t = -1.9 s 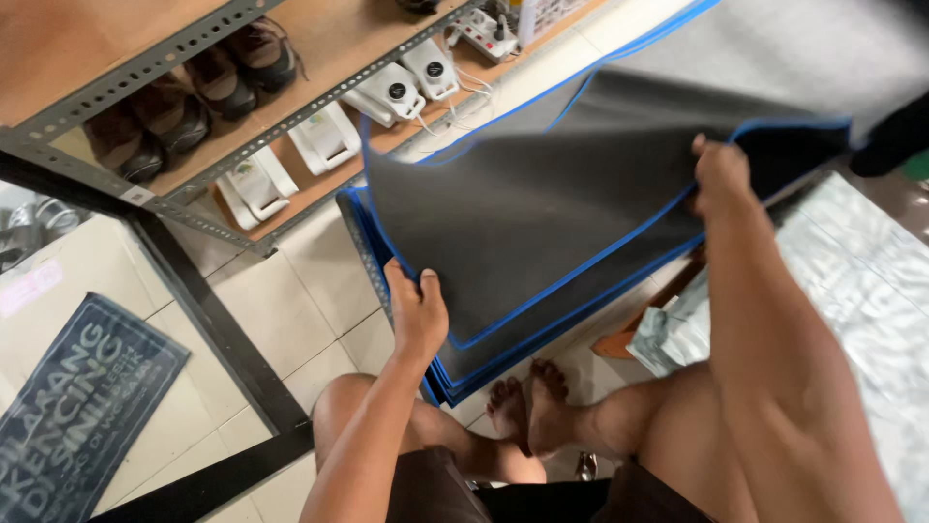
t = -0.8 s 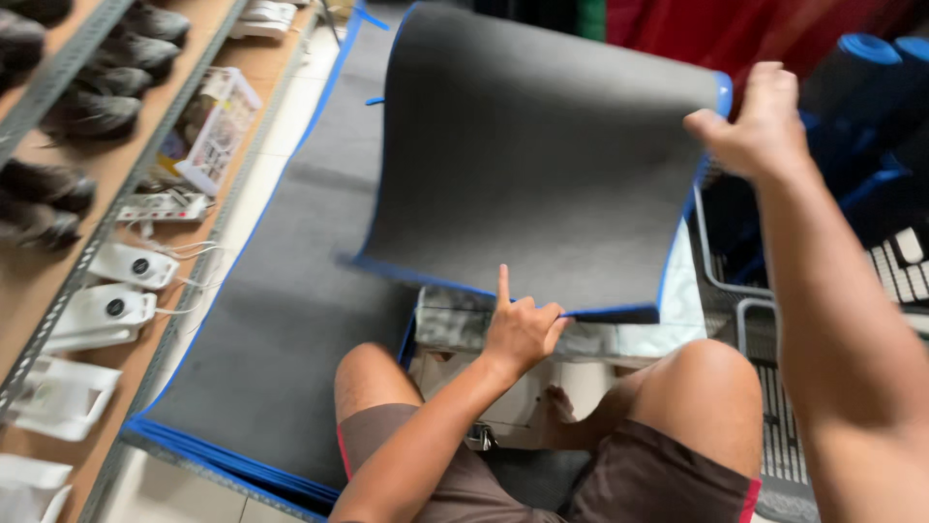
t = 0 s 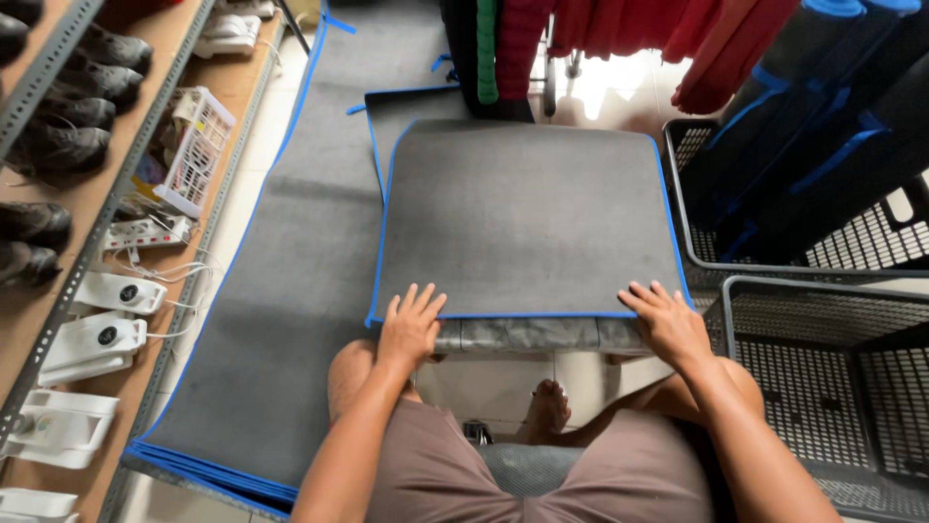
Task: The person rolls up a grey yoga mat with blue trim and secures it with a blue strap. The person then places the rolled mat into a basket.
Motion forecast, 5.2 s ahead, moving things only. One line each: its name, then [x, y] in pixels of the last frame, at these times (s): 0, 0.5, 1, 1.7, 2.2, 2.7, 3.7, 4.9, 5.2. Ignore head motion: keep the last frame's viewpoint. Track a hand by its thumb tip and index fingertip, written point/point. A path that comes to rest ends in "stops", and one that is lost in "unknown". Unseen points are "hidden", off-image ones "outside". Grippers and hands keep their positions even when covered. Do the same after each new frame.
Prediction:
left hand: [436, 322]/[445, 297] [465, 332]/[459, 304] [464, 331]/[433, 294] [465, 329]/[465, 313] [465, 322]/[460, 316] [469, 329]/[463, 322] [457, 326]/[454, 320] [451, 314]/[448, 311] [455, 319]/[458, 314]
right hand: [641, 320]/[620, 295] [627, 335]/[633, 303] [619, 331]/[628, 297] [604, 332]/[598, 315] [602, 319]/[607, 312] [601, 324]/[608, 323] [611, 330]/[608, 320] [606, 316]/[612, 319] [607, 319]/[612, 316]

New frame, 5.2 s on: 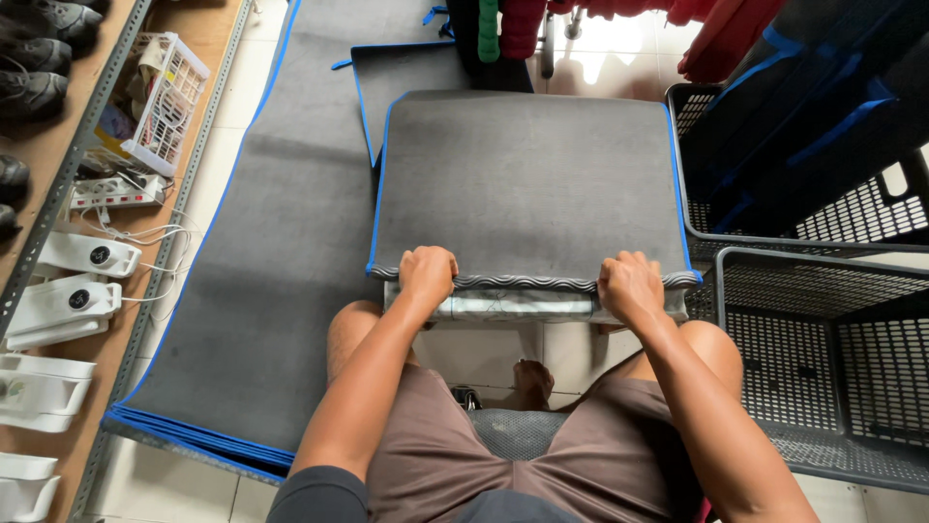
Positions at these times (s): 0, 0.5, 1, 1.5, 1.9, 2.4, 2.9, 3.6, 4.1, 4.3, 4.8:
left hand: [448, 285]/[451, 280] [447, 294]/[446, 281] [452, 280]/[441, 282] [453, 278]/[441, 273] [460, 293]/[447, 276] [452, 281]/[444, 276] [453, 269]/[437, 275] [454, 279]/[440, 267] [451, 277]/[444, 261] [454, 274]/[444, 268] [458, 278]/[442, 271]
right hand: [603, 287]/[608, 284] [603, 300]/[603, 285] [601, 285]/[609, 285] [601, 281]/[611, 277] [600, 277]/[609, 283] [601, 283]/[606, 278] [600, 274]/[617, 284] [592, 292]/[607, 271] [599, 283]/[608, 261] [601, 283]/[608, 275] [601, 275]/[609, 273]

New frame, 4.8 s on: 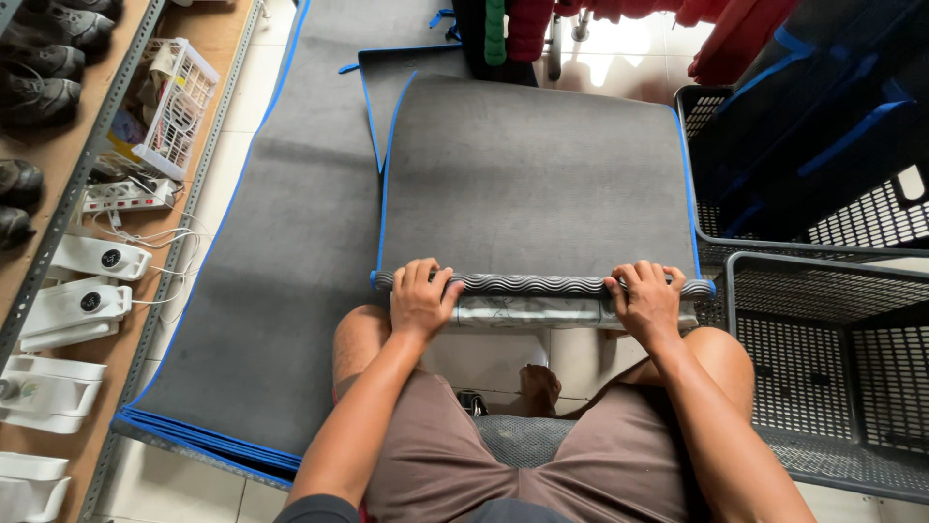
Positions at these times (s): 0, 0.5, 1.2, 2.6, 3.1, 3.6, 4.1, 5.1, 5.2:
left hand: [463, 283]/[447, 275] [458, 283]/[447, 269] [462, 272]/[446, 262] [465, 305]/[445, 274] [459, 283]/[443, 269] [466, 293]/[445, 273] [467, 284]/[448, 261] [473, 275]/[450, 264] [473, 274]/[449, 263]
right hand: [607, 280]/[616, 278] [595, 299]/[608, 272] [599, 288]/[609, 275] stops

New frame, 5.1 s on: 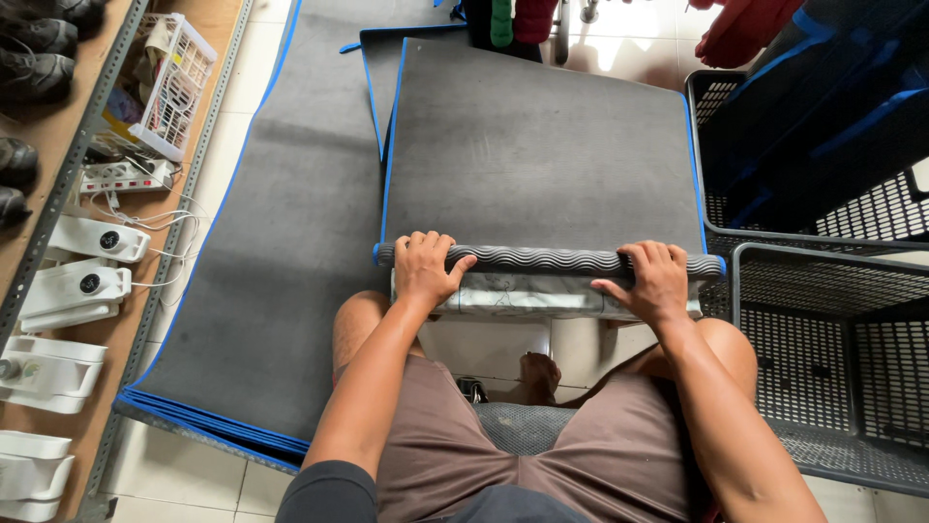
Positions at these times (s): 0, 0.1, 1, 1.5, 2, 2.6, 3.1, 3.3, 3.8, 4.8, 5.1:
grey yoga mat with blue trim: [541, 164] [541, 163] [538, 172] [538, 172] [536, 172] [535, 173] [534, 178] [534, 178] [531, 183] stops
left hand: [474, 260]/[451, 248] [474, 259]/[450, 248] [475, 278]/[452, 254] [477, 286]/[453, 254] [478, 268]/[454, 253] [467, 269]/[449, 248] [471, 280]/[448, 252] [470, 274]/[448, 253] [473, 277]/[450, 254] [480, 281]/[457, 246] [480, 275]/[457, 250]

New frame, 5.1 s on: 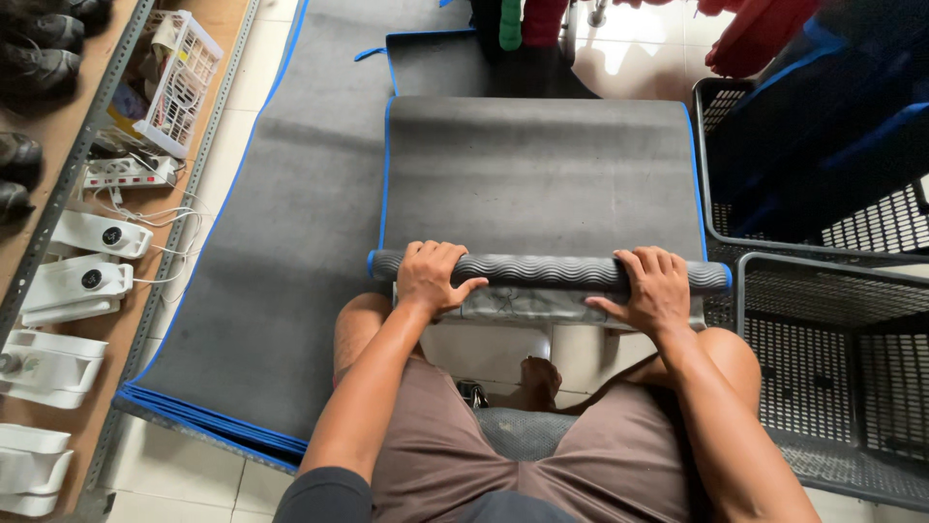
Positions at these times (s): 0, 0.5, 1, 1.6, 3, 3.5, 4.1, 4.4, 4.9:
left hand: [486, 282]/[463, 256] [486, 283]/[459, 252] [489, 280]/[458, 263] [488, 280]/[459, 257] [410, 253]/[362, 245] [416, 258]/[366, 249] stops
right hand: [594, 300]/[618, 254] [599, 278]/[615, 257] [596, 293]/[619, 259] [601, 292]/[622, 252] [689, 258]/[723, 265] [696, 255]/[718, 271] [708, 254]/[725, 270] [711, 253]/[719, 269] [710, 248]/[722, 253]

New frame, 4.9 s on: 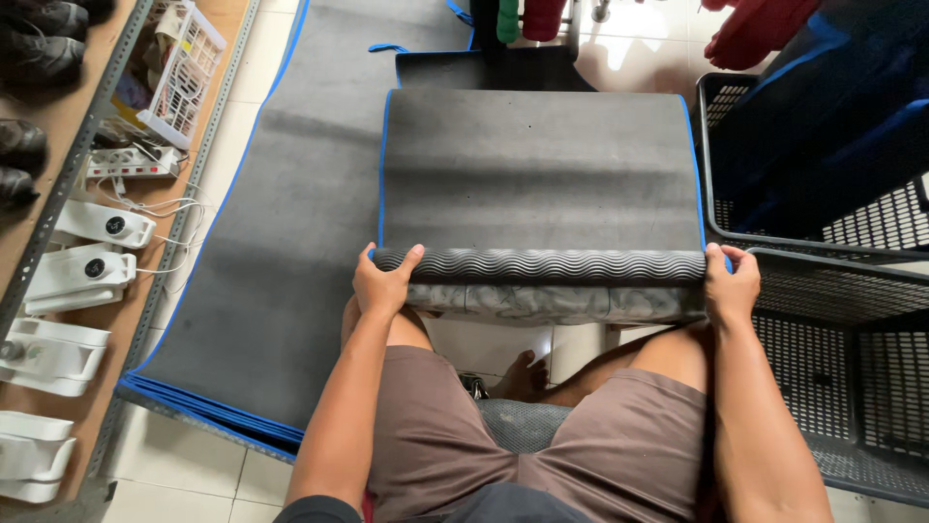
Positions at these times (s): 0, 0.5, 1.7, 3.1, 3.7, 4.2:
left hand: [420, 251]/[371, 247] [425, 244]/[376, 239] [429, 237]/[383, 239] [493, 283]/[463, 250] [500, 279]/[470, 244] [498, 281]/[475, 238]
right hand: [712, 245]/[724, 249] [715, 252]/[714, 259] [583, 293]/[611, 244] [581, 284]/[607, 254] [581, 279]/[610, 258] [586, 287]/[613, 254]

